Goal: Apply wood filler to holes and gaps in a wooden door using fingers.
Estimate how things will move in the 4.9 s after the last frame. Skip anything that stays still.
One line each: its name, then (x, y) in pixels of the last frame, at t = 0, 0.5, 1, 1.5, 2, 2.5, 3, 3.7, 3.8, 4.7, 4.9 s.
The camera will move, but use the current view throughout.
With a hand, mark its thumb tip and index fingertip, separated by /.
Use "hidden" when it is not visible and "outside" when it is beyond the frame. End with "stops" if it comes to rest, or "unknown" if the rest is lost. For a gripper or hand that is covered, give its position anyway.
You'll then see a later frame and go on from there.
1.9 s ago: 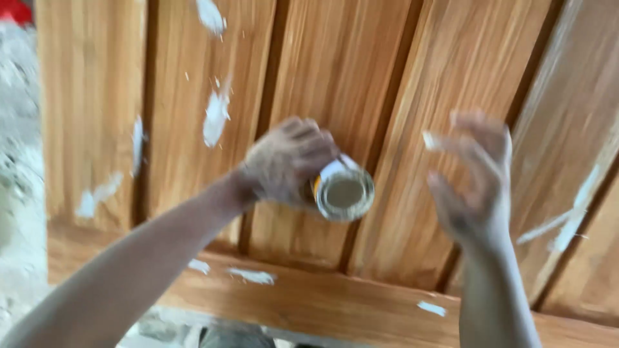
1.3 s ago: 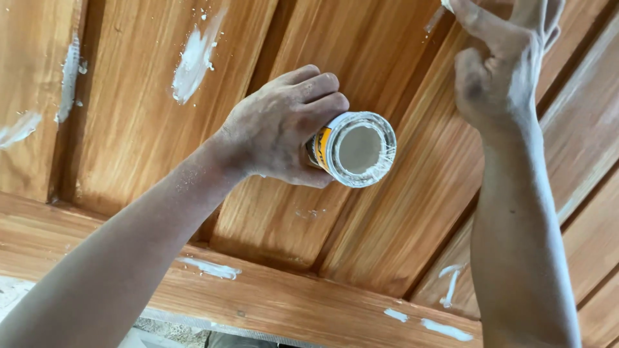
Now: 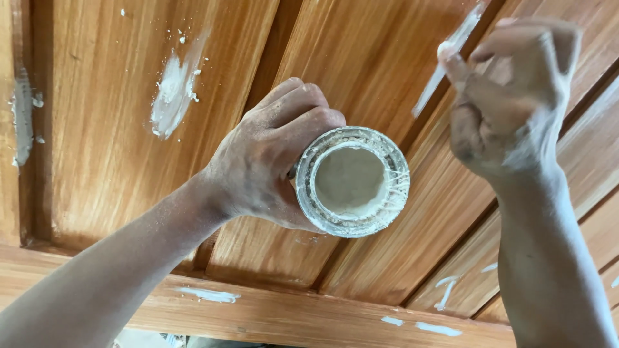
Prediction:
small open can of wood filler: (349, 180) (352, 166) (363, 166) (359, 162) (353, 160) (335, 115) (333, 115) (339, 113) (338, 115) (332, 118) (339, 117)
left hand: (361, 216)/(346, 147) (365, 197)/(336, 121) (355, 181)/(344, 123) (362, 187)/(334, 125) (362, 185)/(325, 119) (350, 137)/(282, 67) (341, 146)/(279, 68) (337, 147)/(283, 77) (341, 152)/(284, 78) (359, 149)/(294, 63) (362, 152)/(310, 68)
right hand: (485, 80)/(447, 59) (441, 167)/(424, 158) (386, 200)/(390, 189) (451, 230)/(410, 194) (467, 242)/(432, 203) (455, 183)/(424, 161) (432, 142)/(414, 123) (407, 161)/(400, 143) (405, 170)/(394, 160) (539, 62)/(510, 33) (576, 31)/outside

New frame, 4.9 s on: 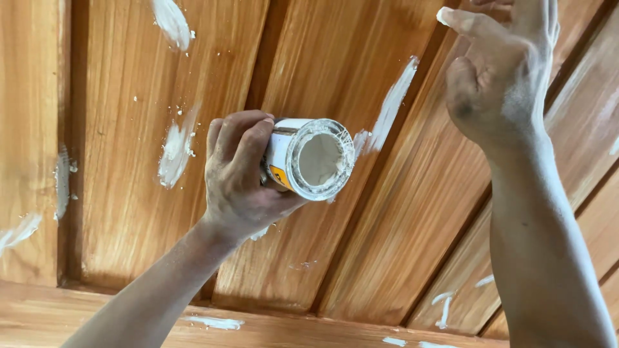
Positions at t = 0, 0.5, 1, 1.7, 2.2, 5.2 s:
left hand: (332, 184)/(276, 123) (329, 182)/(275, 125) (332, 166)/(296, 125) (329, 168)/(298, 128) (330, 177)/(297, 133) unknown
right hand: (500, 70)/(453, 20) (435, 82)/(422, 76) (480, 157)/(446, 132) (573, 78)/(561, 26) (567, 95)/(533, 56) outside

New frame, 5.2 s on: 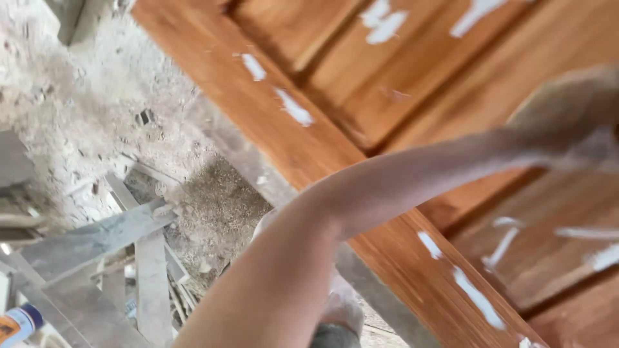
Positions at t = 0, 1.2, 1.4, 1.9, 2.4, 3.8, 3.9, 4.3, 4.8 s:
small open can of wood filler: hidden (194, 199) (196, 201) (193, 198) (173, 196) hidden hidden outside outside
right hand: (467, 297)/(482, 282) (308, 120)/(299, 89) (307, 118)/(301, 83) (290, 95)/(285, 68) (279, 75)/(269, 58) (269, 220)/(272, 225) (345, 271)/(340, 274) outside outside

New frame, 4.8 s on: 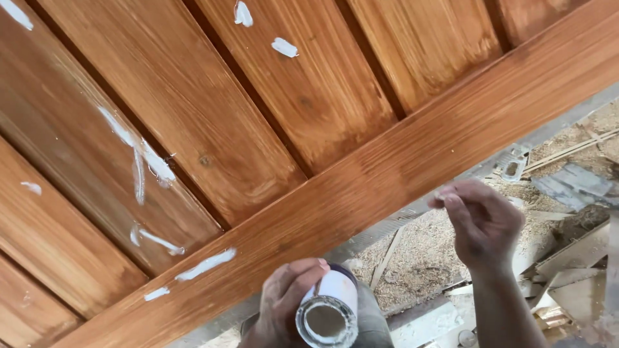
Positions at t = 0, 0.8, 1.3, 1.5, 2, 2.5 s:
small open can of wood filler: (328, 309) (304, 255) (298, 248) (294, 250) (283, 249) (285, 250)
left hand: (337, 304)/(323, 268) (298, 247)/(298, 225) (298, 235)/(290, 219) (296, 237)/(283, 221) (288, 237)/(270, 218) (289, 234)/(272, 218)
right hand: (448, 194)/(446, 195) (423, 75)/(390, 59) (404, 42)/(394, 49) (402, 28)/(391, 26) (401, 80)/(382, 74) (383, 144)/(378, 105)

